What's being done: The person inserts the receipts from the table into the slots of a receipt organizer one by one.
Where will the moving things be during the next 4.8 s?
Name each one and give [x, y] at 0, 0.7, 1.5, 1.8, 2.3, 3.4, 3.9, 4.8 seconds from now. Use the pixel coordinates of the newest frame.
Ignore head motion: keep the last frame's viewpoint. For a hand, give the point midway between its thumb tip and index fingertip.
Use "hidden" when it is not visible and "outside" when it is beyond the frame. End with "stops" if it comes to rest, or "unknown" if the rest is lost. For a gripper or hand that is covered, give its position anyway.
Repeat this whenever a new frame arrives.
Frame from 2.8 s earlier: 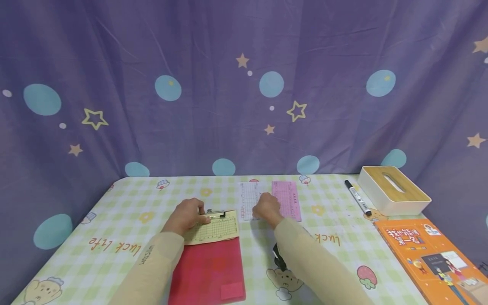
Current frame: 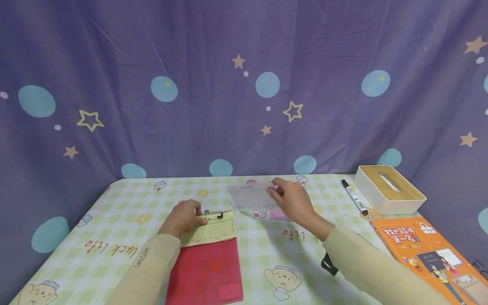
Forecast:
white receipt: [255, 199] [234, 227] [205, 238] [205, 238] [203, 236] [203, 231] stops
right hand: [262, 190] [251, 212] [222, 229] [222, 226] [217, 230] [215, 226] stops

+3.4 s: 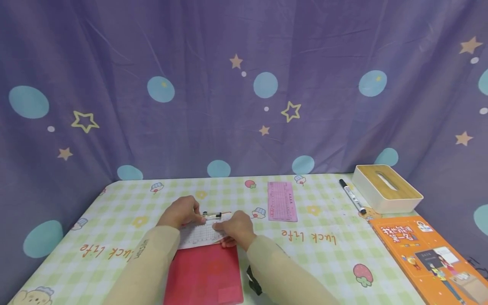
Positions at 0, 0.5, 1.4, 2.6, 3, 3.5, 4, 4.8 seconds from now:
right hand: [214, 227] [214, 227] [216, 226] [283, 202] [284, 210] [283, 214] stops

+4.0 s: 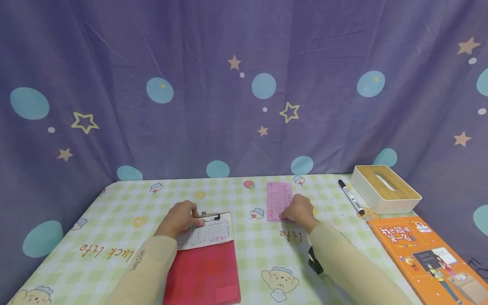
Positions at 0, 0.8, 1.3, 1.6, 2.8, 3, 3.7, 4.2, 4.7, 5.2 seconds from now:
pink receipt: [280, 202] [281, 201] [280, 198] [282, 196] [213, 239] [206, 239] [201, 242] [199, 240] [199, 236] [198, 233]
right hand: [281, 214] [281, 217] [288, 209] [291, 201] [226, 228] [219, 230] [212, 230] stops

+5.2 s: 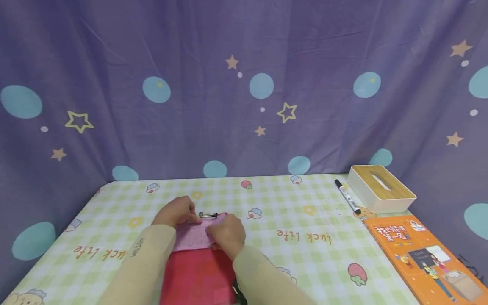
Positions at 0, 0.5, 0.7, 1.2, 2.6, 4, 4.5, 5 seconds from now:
pink receipt: [196, 234] [196, 234] [195, 234] [196, 235] [198, 233] [200, 231] [246, 221] [246, 221]
left hand: [190, 223] [190, 223] [191, 223] [192, 223] [192, 223] [192, 219] [179, 230] [183, 243]

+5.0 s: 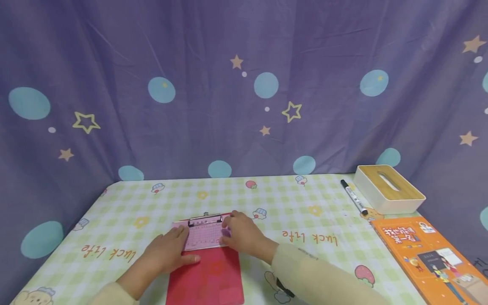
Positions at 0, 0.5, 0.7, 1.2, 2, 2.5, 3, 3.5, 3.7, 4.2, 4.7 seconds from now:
red clipboard: [206, 259] [206, 260] [213, 259] [238, 254] [255, 248] stops
left hand: [188, 243] [188, 252] [195, 249] [218, 242] [236, 236] stops
right hand: [216, 237] [208, 253] [214, 251] [239, 245] [256, 240] [253, 225] [247, 208] [247, 208] [248, 208] [248, 208] [249, 221]

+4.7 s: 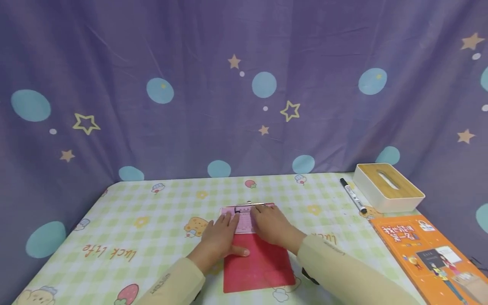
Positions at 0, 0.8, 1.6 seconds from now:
left hand: [237, 234] [227, 253] unknown
right hand: [248, 220] [262, 246] unknown

